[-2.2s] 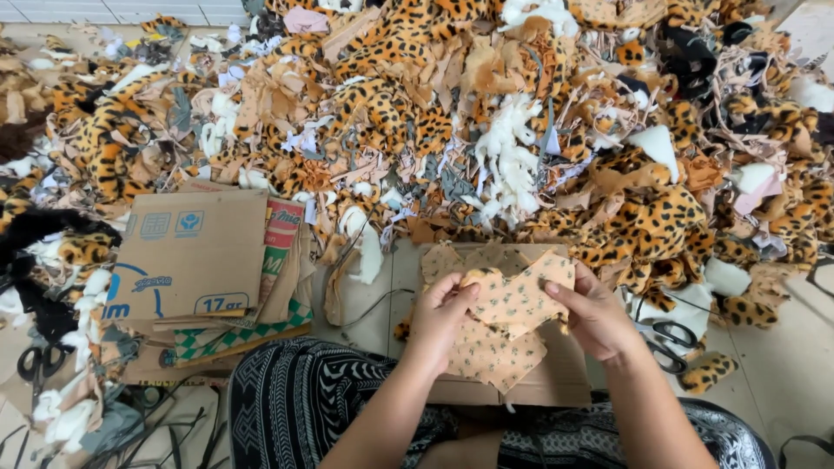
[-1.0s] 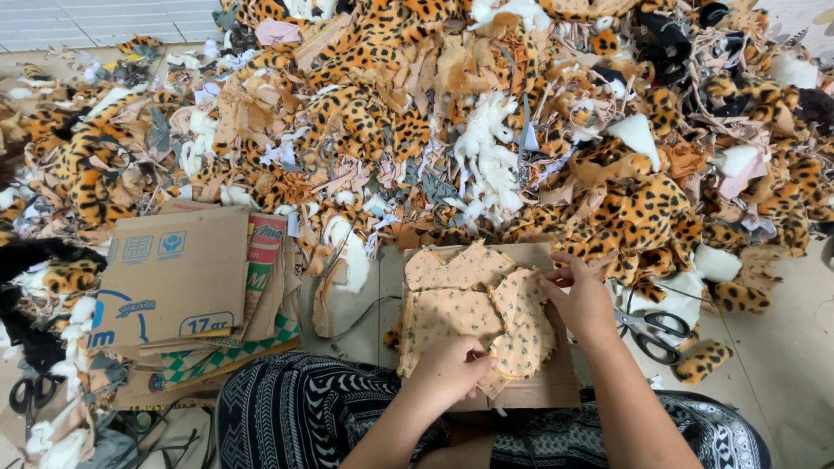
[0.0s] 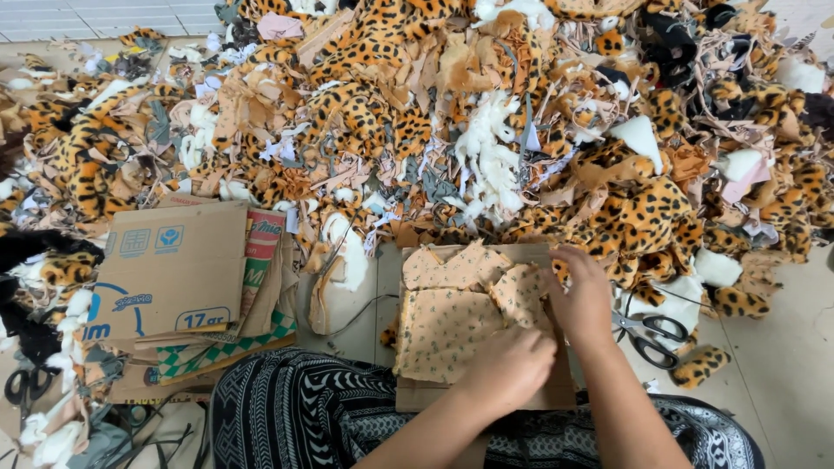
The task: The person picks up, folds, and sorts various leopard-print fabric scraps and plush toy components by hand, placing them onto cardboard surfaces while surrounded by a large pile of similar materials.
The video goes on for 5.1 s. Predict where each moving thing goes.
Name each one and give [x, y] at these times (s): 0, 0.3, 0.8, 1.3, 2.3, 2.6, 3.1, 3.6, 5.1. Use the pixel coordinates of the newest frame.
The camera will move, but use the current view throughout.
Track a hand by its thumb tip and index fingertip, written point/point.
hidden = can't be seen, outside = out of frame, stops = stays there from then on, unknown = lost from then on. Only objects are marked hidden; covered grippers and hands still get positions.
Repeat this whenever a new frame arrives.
small leopard fabric piece with tan backing: [485, 376] [485, 376] [485, 376] [485, 376] [513, 365] [528, 377] [524, 386] [533, 393] [518, 399]
left hand: [549, 359]/[552, 350] [471, 315]/[464, 281] [469, 318]/[463, 283] [466, 307]/[464, 280] [512, 399]/[486, 327] [503, 389]/[501, 379] [482, 376]/[490, 367] [497, 375]/[500, 383] [459, 312]/[458, 281]
right hand: [545, 273]/[549, 255] [472, 312]/[491, 275] [474, 311]/[489, 275] [557, 243]/[558, 251] [534, 338]/[542, 328] [558, 364]/[559, 346] [571, 375]/[566, 357] [573, 366]/[562, 352] [477, 306]/[492, 273]

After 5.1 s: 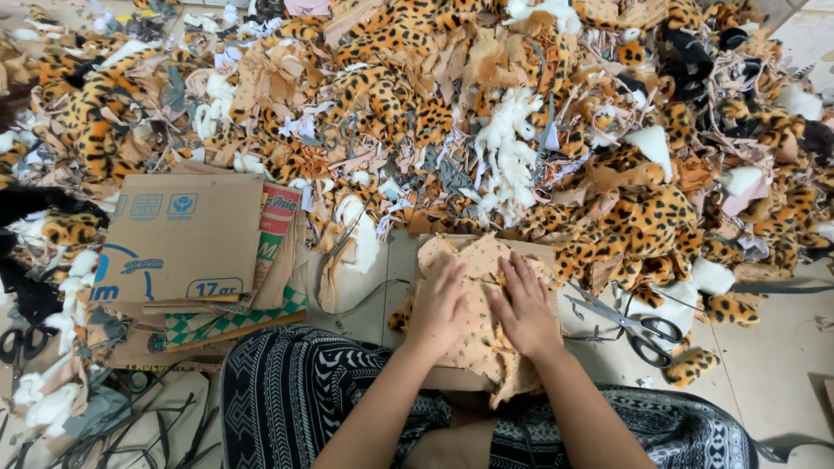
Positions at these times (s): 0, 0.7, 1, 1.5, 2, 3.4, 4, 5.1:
small grey and tan scraps: hidden hidden hidden hidden hidden hidden [471, 150] [435, 249]
left hand: [466, 293]/[466, 263] [429, 291]/[407, 277] [439, 292]/[415, 269] [437, 291]/[416, 268] [356, 283]/[358, 275] [404, 258]/[411, 259] [399, 215]/[410, 208] [430, 240]/[419, 239]
right hand: [485, 288]/[499, 259] [487, 353]/[497, 287] [476, 305]/[495, 263] [477, 305]/[495, 264] [520, 283]/[515, 263] [483, 213]/[471, 210] [467, 162]/[467, 157] [452, 245]/[449, 246]

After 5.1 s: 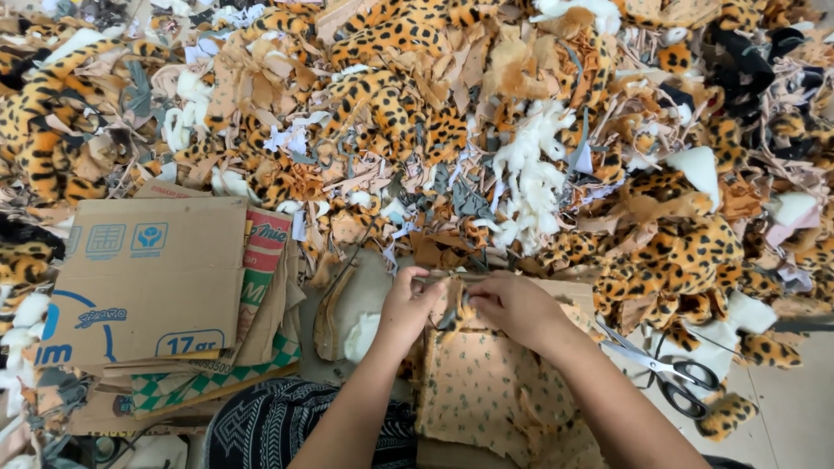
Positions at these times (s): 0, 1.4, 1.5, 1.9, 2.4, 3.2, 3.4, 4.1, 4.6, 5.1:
stringy white plush clump: [534, 175] [550, 155] [546, 144] stops
orange fabric strip: hidden hidden hidden hidden hidden [437, 209] [463, 193] [499, 187] [480, 200] [517, 166]
left hand: [443, 283]/[428, 276] [512, 208]/[516, 186] [490, 211]/[495, 198] [432, 232]/[433, 244] [426, 218]/[426, 197] [454, 177]/[454, 178] [490, 176]/[486, 169] [487, 192]/[486, 147] [495, 182]/[494, 184] [527, 202]/[522, 169]
right hand: [472, 298]/[466, 294] [536, 206]/[516, 197] [551, 242]/[553, 236] [481, 235]/[471, 225] [479, 246]/[472, 233] [490, 207]/[488, 191] [458, 235]/[471, 152] [481, 168]/[489, 191] [506, 205]/[494, 169] [536, 159]/[533, 140]

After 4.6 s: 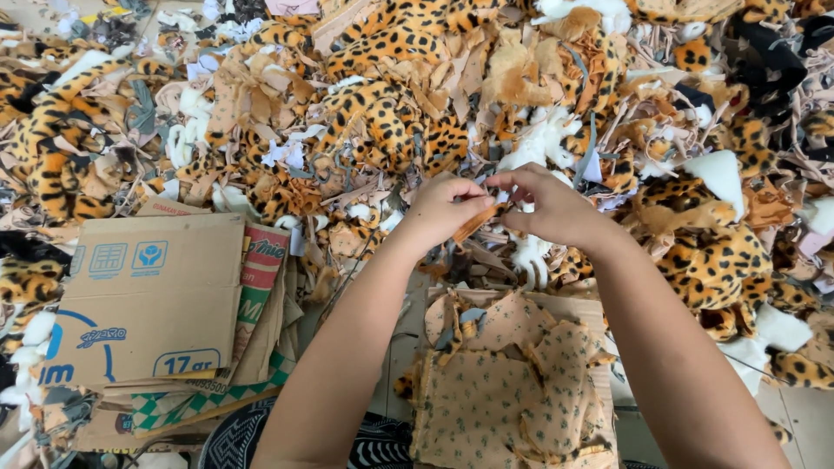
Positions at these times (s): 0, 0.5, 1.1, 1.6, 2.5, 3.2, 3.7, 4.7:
orange fabric strip: [478, 219] [516, 194] [601, 191] [655, 153] [558, 198] [591, 246] [526, 351] [511, 338]
left hand: [493, 201]/[493, 201] [524, 226]/[520, 189] [483, 223]/[483, 237] [426, 236]/[430, 251] [500, 201]/[507, 192] [551, 242]/[567, 213] [486, 352]/[497, 321] [432, 244]/[455, 237]
right hand: [506, 225]/[493, 186] [531, 181]/[529, 160] [635, 180]/[628, 169] [709, 139]/[713, 124] [601, 188]/[600, 179] [584, 261]/[563, 238] [565, 337]/[544, 324] [501, 258]/[481, 259]

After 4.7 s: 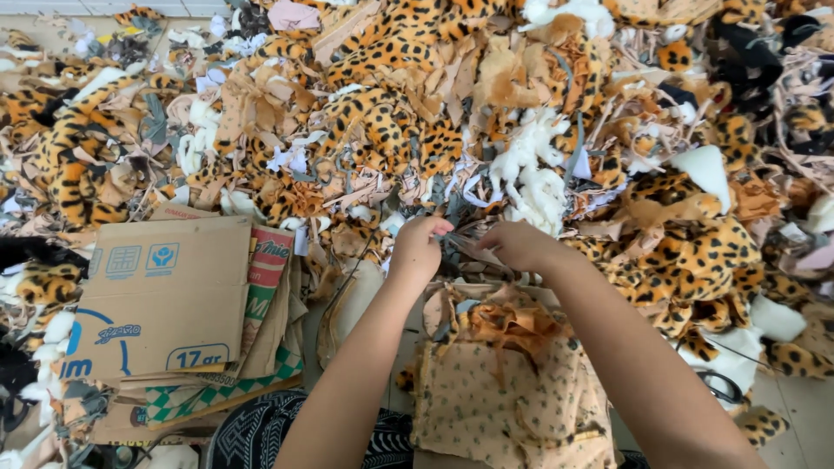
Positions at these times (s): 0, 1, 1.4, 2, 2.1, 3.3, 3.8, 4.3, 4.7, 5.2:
pale lavender scrap: hidden [460, 185] [460, 185] [436, 195] [445, 195] hidden hidden hidden hidden hidden
narrow leopard-print strip: hidden hidden hidden hidden hidden [453, 214] [416, 245] [417, 224] [408, 199] [381, 206]
left hand: [429, 238]/[451, 231] [435, 229]/[439, 224] [416, 247]/[425, 247] [437, 214]/[434, 216] [444, 210]/[441, 210] [436, 226]/[452, 228] [427, 244]/[426, 223] [413, 199]/[421, 197] [389, 163]/[403, 151] [339, 149]/[351, 141]
right hand: [495, 250]/[476, 252] [479, 231]/[473, 222] [480, 242]/[464, 244] [462, 228]/[451, 228] [467, 214]/[449, 170] [472, 217]/[458, 185] [421, 236]/[409, 228] [471, 231]/[450, 211] [420, 236]/[404, 208] [496, 259]/[489, 251]

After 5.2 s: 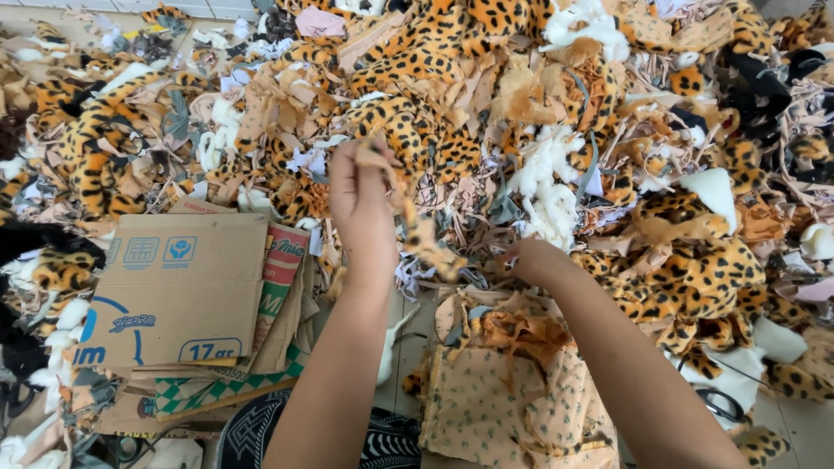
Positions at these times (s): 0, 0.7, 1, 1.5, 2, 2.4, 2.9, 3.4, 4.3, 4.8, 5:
narrow leopard-print strip: [410, 215] [469, 219] [471, 223] [495, 205] [502, 209] [506, 226] [510, 215] [525, 199] [510, 197] [531, 204] [549, 199]
left hand: [373, 158]/[386, 151] [443, 188]/[444, 183] [465, 193]/[468, 181] [502, 249]/[490, 225] [477, 221]/[474, 213] [486, 245]/[485, 209] [513, 202]/[506, 186] [521, 209]/[512, 205] [483, 179]/[487, 172] [520, 208]/[525, 190] [537, 215]/[522, 174]
right hand: [509, 272]/[502, 264] [498, 194]/[492, 197] [483, 241]/[487, 179] [511, 181]/[507, 175] [553, 227]/[551, 185] [512, 235]/[509, 214] [491, 249]/[510, 217] [514, 222]/[522, 184] [535, 225]/[539, 214] [508, 240]/[519, 177] [521, 212]/[519, 188]

